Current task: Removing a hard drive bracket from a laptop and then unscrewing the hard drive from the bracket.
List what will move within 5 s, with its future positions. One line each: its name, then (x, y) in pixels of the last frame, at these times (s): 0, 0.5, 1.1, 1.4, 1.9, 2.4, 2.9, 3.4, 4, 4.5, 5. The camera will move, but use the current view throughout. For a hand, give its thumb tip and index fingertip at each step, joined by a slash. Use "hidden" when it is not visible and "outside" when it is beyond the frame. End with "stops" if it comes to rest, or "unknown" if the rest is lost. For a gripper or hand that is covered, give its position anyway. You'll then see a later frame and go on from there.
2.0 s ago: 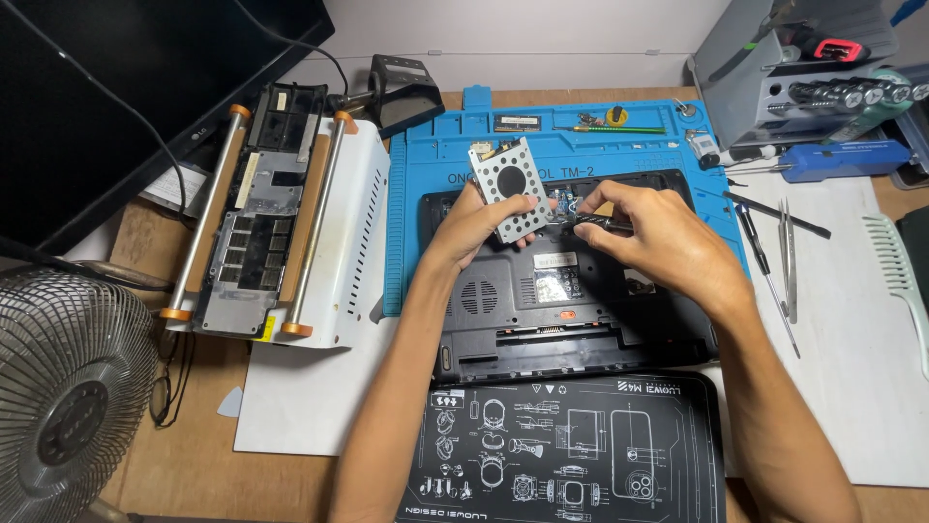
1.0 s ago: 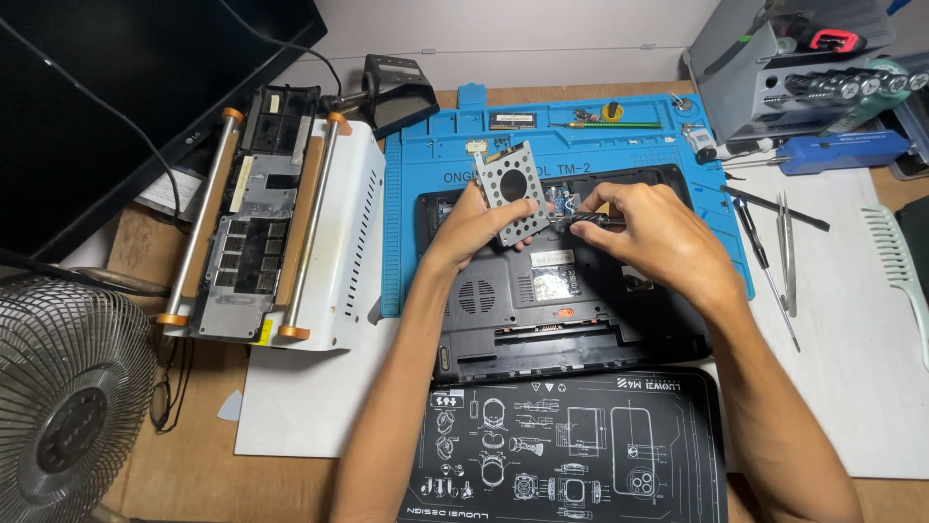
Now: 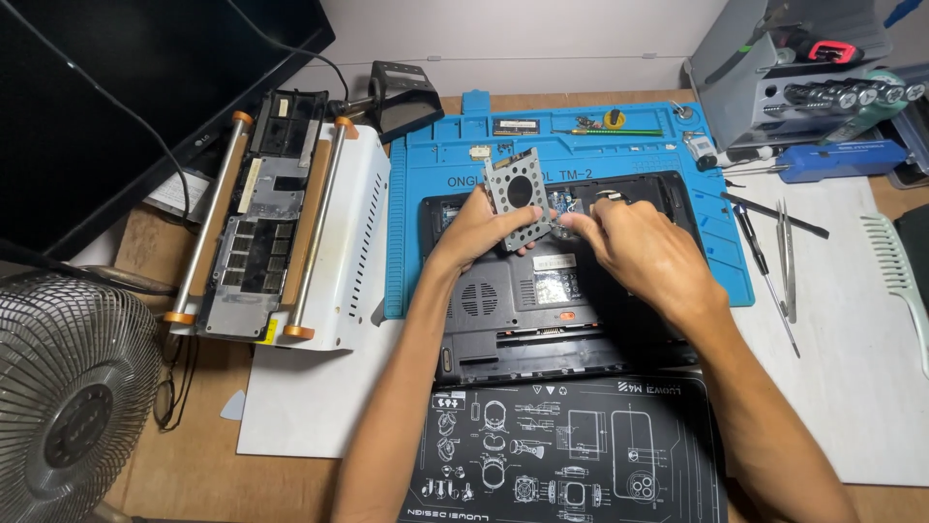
hard drive in perforated metal bracket: (518, 199) (519, 199) (519, 200) (519, 199) (520, 200) (521, 195) (536, 189) (543, 195) (544, 199) (544, 197) (554, 203)
black and silver precision screwdriver: (588, 222) (583, 224) (584, 231) (583, 235) (580, 231) (589, 233) (602, 216) (589, 221) (590, 223) (589, 221) (637, 184)
left hand: (541, 213)/(540, 202) (546, 215)/(547, 201) (548, 217)/(546, 197) (545, 218)/(546, 198) (545, 220)/(545, 197) (541, 215)/(540, 204) (540, 205)/(519, 147) (543, 201)/(545, 195) (548, 207)/(549, 197) (546, 207)/(548, 200) (544, 217)/(545, 211)
right hand: (574, 222)/(602, 244) (582, 226)/(597, 251) (572, 241)/(588, 211) (581, 257)/(587, 216) (577, 230)/(590, 237) (583, 244)/(588, 227) (591, 228)/(592, 214) (580, 228)/(579, 217) (578, 229)/(577, 218) (579, 228)/(579, 216) (595, 183)/(615, 171)

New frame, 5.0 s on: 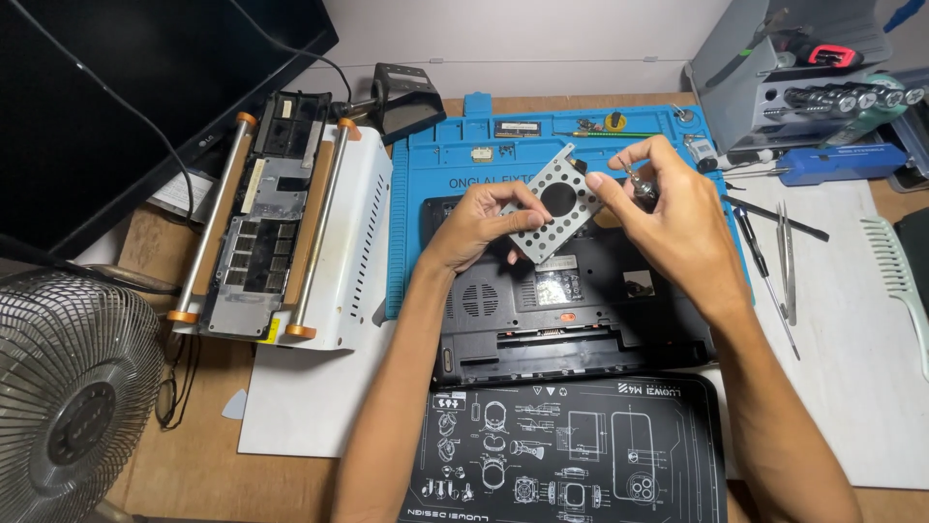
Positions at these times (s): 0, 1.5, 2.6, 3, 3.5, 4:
hard drive in perforated metal bracket: (556, 205) (576, 208) stops
left hand: (546, 219)/(547, 213) (439, 169)/(445, 156) (439, 167)/(445, 155) (439, 167)/(444, 157) (447, 168)/(448, 158) (428, 162)/(434, 145)
right hand: (597, 185)/(617, 173) (600, 203)/(620, 210) (594, 209)/(613, 215) stops

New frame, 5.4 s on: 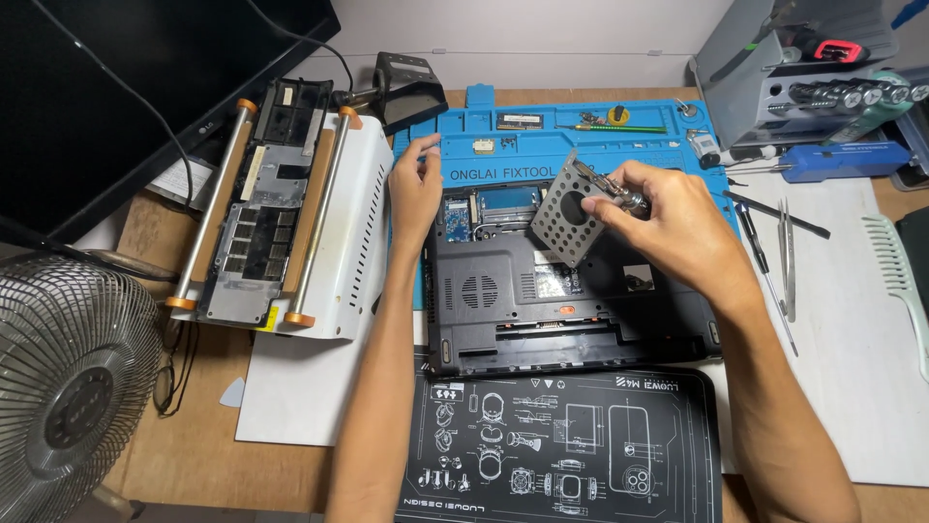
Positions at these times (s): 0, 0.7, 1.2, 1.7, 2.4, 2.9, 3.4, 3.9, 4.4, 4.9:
hard drive in perforated metal bracket: (572, 212) (572, 215) (573, 215) (573, 217) (570, 217) (567, 218) (562, 218) (548, 228) (544, 225) (542, 222)
left hand: (429, 153)/(441, 138) (430, 150)/(439, 136) (430, 151)/(439, 136) (432, 152)/(441, 134) (440, 155)/(450, 141) (453, 158)/(465, 144) (455, 155)/(469, 140) (525, 156)/(570, 164) (534, 151)/(590, 222) (534, 151)/(578, 223)
right hand: (594, 207)/(608, 215) (595, 210)/(606, 214) (597, 209)/(608, 213) (596, 212)/(607, 216) (592, 210)/(600, 214) (592, 210)/(599, 213) (587, 206)/(592, 209) (576, 214)/(573, 209) (573, 205)/(566, 203) (595, 210)/(598, 187)

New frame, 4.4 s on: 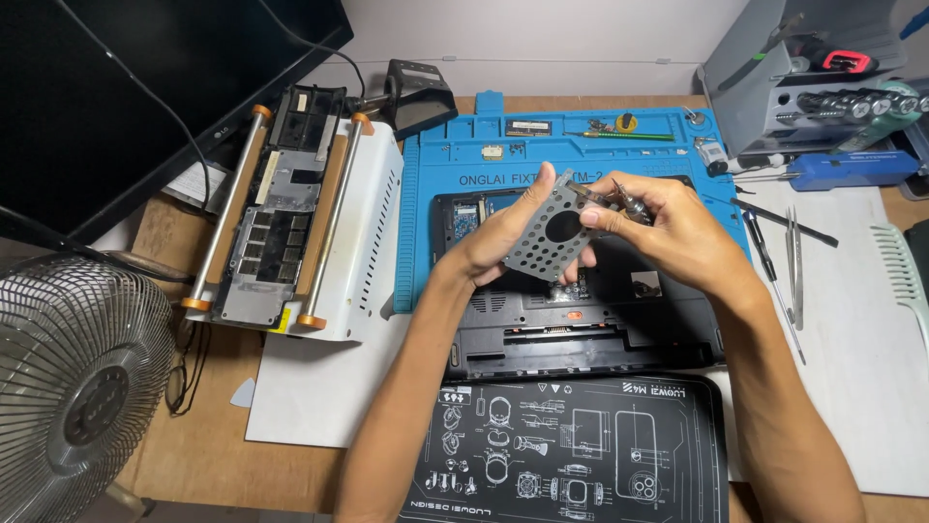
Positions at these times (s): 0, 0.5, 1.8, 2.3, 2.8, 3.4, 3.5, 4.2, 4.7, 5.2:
black and silver precision screwdriver: (633, 206) (627, 195) (629, 207) (615, 213) (612, 214) (617, 215) (614, 217) (625, 219) (609, 217) (620, 220)
left hand: (546, 160)/(600, 229) (545, 159)/(587, 230) (555, 172)/(572, 231) (569, 177)/(576, 216) (569, 260)/(570, 216) (565, 254)/(581, 228) (562, 252)/(575, 243) (566, 236)/(574, 229) (570, 228)/(567, 230) (566, 232)/(551, 241)
right hand: (582, 212)/(576, 210) (604, 218)/(607, 195) (594, 216)/(593, 208) (617, 192)/(612, 240) (618, 193)/(626, 250) (601, 201)/(622, 239) (613, 191)/(610, 248) (591, 219)/(611, 209) (611, 195)/(635, 244) (594, 229)/(621, 213)

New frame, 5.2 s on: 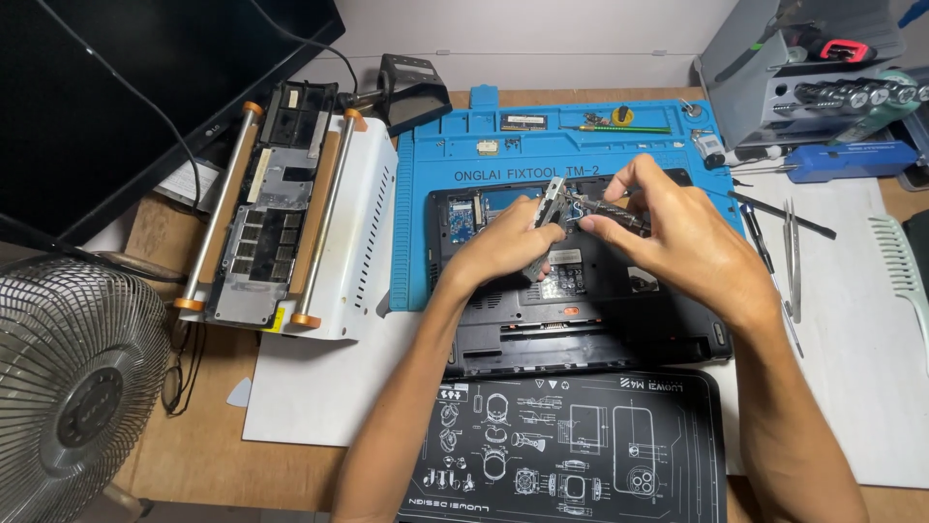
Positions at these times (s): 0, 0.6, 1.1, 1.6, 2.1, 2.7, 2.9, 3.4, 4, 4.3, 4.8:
hard drive in perforated metal bracket: (546, 222) (546, 223) (546, 224) (547, 225) (550, 234) (545, 212) (544, 211) (540, 205) (556, 225) (562, 224) (577, 217)
black and silver precision screwdriver: (617, 215) (603, 213) (619, 213) (619, 217) (621, 210) (622, 203) (621, 207) (619, 210) (641, 197) (642, 194) (650, 190)
left hand: (563, 228)/(548, 237) (556, 233)/(552, 235) (557, 235)/(555, 183) (557, 235)/(544, 216) (564, 234)/(561, 210) (561, 210)/(559, 131) (565, 207)/(574, 185) (558, 192)/(551, 203) (571, 220)/(576, 224) (551, 212)/(557, 218) (434, 149)/(439, 147)
right hand: (591, 225)/(618, 208) (600, 193)/(642, 243) (592, 203)/(612, 233) (592, 218)/(613, 213) (592, 213)/(608, 210) (601, 203)/(610, 208) (597, 211)/(604, 213) (603, 217)/(614, 216) (593, 203)/(598, 222) (596, 205)/(603, 215) (608, 201)/(638, 216)

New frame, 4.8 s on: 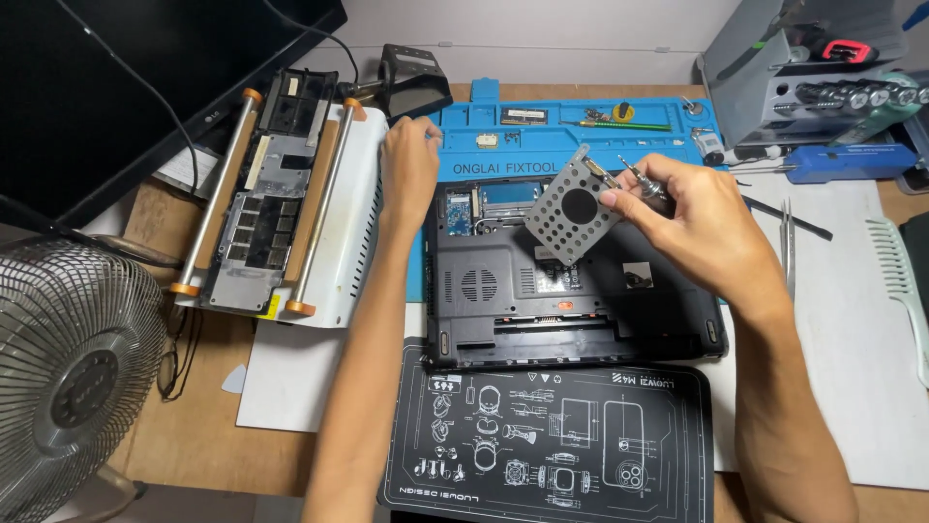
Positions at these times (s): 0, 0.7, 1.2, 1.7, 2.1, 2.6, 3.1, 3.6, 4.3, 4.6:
hard drive in perforated metal bracket: (573, 211) (577, 214) (553, 239) (532, 241) (485, 212) (470, 205) stops
black and silver precision screwdriver: (647, 185) (649, 189) (620, 200) (606, 198) (611, 176) (607, 228) (601, 236) (607, 238) (614, 238) (618, 236)
left hand: (433, 141)/(439, 139) (418, 159)/(442, 138) (441, 173)/(454, 155) (502, 184)/(578, 217) (448, 165)/(524, 184) (433, 166)/(494, 185) stops
right hand: (605, 195)/(635, 211) (608, 198)/(638, 216) (581, 214)/(588, 223) (563, 207)/(565, 205) (596, 184)/(596, 181) (612, 243)/(610, 226) (605, 249)/(604, 223) (607, 254)/(618, 225) (610, 255)/(620, 227) (618, 249)/(628, 227)

